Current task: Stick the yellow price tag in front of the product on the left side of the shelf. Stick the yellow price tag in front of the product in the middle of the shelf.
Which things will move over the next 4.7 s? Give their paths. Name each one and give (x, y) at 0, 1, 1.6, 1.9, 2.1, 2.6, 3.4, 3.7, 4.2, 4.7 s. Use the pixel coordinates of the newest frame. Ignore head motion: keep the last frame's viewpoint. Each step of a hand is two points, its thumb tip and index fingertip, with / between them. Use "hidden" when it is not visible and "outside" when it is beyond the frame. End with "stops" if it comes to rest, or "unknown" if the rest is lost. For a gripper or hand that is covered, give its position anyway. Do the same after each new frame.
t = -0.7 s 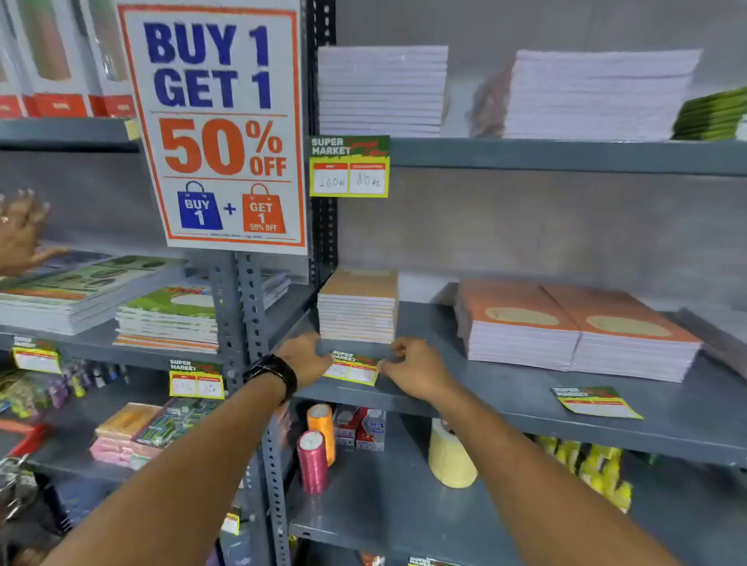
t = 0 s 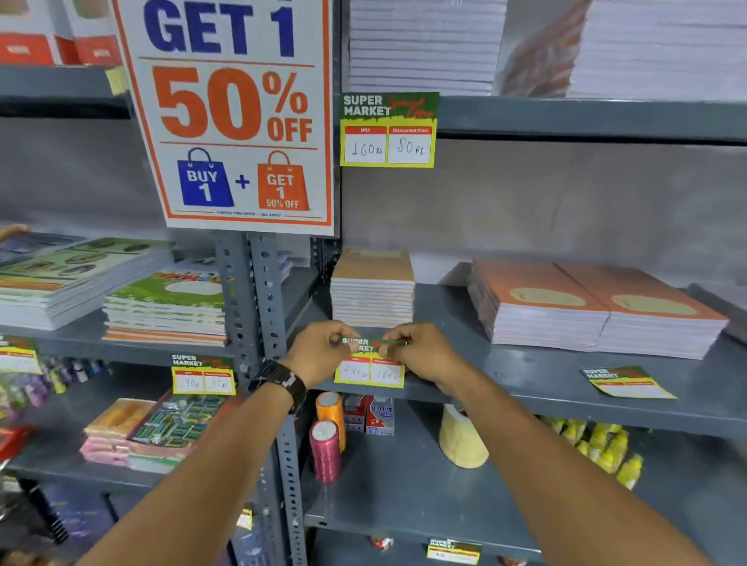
yellow and green price tag: (370, 363) (360, 396) (354, 392) (362, 393) (363, 394) (356, 394) stops
yellow and green price tag: (628, 382) (628, 382) (628, 382) (628, 382) (628, 382) (628, 382) (663, 382) (687, 432) (659, 432) (650, 428)
left hand: (357, 346)/(360, 344) (347, 383)/(345, 381) (344, 385)/(346, 367) (345, 383)/(344, 366) (345, 386)/(346, 363) (527, 369)/(510, 341) (631, 371)/(628, 373) (653, 418)/(650, 416) (637, 421)/(624, 415) (639, 416)/(612, 399)
right hand: (381, 353)/(380, 347) (373, 385)/(379, 385) (360, 384)/(376, 367) (379, 385)/(383, 373) (377, 387)/(381, 373) (618, 353)/(597, 344) (653, 383)/(650, 374) (688, 430)/(680, 421) (672, 430)/(673, 427) (664, 424)/(692, 416)

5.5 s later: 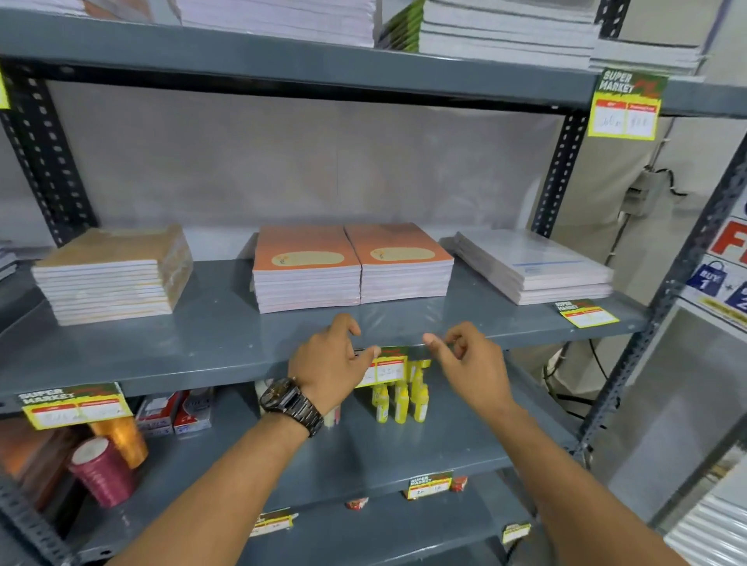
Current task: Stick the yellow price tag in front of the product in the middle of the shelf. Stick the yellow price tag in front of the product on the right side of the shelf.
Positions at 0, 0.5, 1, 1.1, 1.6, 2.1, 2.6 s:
yellow and green price tag: (585, 313) (585, 313) (585, 314) (586, 313) (603, 346) (595, 340) (597, 341)
left hand: (377, 345)/(357, 334) (531, 317)/(521, 313) (575, 305)/(558, 294) (571, 305)/(562, 293) (590, 339)/(589, 337) (584, 334)/(586, 332) (582, 326)/(579, 325)
right hand: (427, 337)/(448, 349) (579, 299)/(586, 309) (587, 306)/(594, 295) (587, 308)/(594, 294) (613, 335)/(613, 332) (599, 335)/(599, 333) (599, 329)/(606, 325)

